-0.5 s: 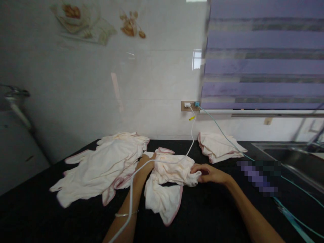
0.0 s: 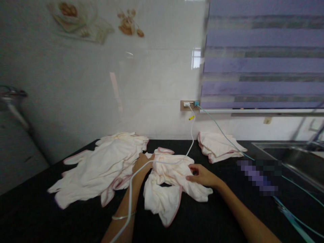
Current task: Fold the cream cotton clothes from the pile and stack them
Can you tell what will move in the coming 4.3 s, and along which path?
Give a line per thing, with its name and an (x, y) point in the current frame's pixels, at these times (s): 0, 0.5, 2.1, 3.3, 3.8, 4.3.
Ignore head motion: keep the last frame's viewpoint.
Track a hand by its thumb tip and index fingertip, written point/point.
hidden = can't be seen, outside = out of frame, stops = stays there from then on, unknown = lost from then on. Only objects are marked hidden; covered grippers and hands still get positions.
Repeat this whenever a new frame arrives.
cream cotton pants with pink trim: (171, 175) (177, 189) (192, 184) (221, 188) (229, 199) (228, 203)
left hand: (155, 155)/(145, 157) (182, 167)/(180, 170) outside (295, 226)/(284, 221) outside (252, 197)/(232, 178)
right hand: (186, 181)/(187, 176) (186, 170)/(183, 175) unknown

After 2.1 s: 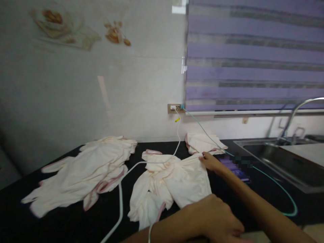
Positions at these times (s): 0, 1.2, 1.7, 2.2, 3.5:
cream cotton pants with pink trim: (175, 181) (203, 183) (211, 193) (209, 196) (213, 190)
left hand: outside/(231, 239) (259, 207)/(252, 205) (310, 230)/(296, 221) (228, 188)/(214, 174) (189, 196)/(191, 191)

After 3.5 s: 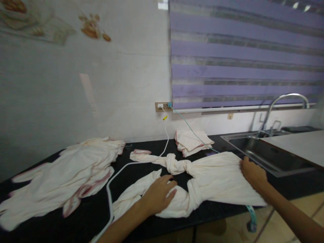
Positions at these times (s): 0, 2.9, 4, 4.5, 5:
cream cotton pants with pink trim: (198, 184) (175, 195) (168, 199) (171, 199) (169, 201)
right hand: (242, 163)/(244, 166) (210, 193)/(205, 179) (211, 194)/(206, 179) (212, 194)/(206, 179) (207, 176)/(203, 172)

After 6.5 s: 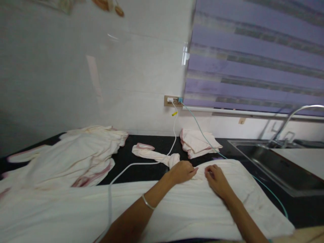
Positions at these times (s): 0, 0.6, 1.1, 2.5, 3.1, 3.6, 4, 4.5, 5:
cream cotton pants with pink trim: (182, 201) (180, 203) (176, 203) (173, 204) (172, 204) (169, 202) stops
left hand: (198, 171)/(192, 175) (192, 173)/(188, 172) (187, 166)/(186, 165) (193, 184)/(187, 165) (176, 167)/(179, 166) (171, 156)/(171, 150) (168, 154)/(168, 156) (171, 152)/(167, 152) (171, 159)/(167, 160)
right hand: (207, 173)/(206, 174) (211, 174)/(205, 172) (200, 179)/(204, 164) (196, 164)/(196, 158) (192, 166)/(192, 158) unknown

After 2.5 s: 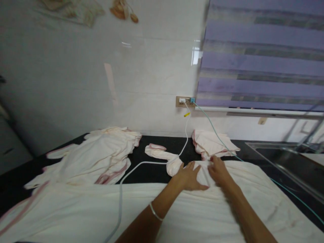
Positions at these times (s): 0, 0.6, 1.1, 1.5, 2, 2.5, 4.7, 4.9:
cream cotton pants with pink trim: (187, 206) (185, 206) (183, 204) (183, 203) (183, 202) (181, 203) (177, 198) (174, 197)
left hand: (209, 188)/(200, 166) (190, 168)/(193, 168) (183, 157)/(184, 151) (181, 154)/(180, 157) (185, 153)/(180, 152) (184, 160)/(180, 160) unknown

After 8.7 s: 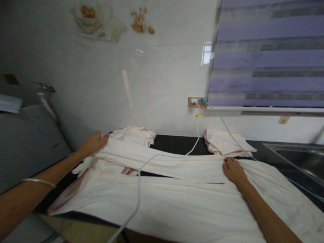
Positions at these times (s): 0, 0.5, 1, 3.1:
right hand: (225, 164)/(225, 162) (223, 164)/(222, 161) (211, 170)/(208, 162) unknown

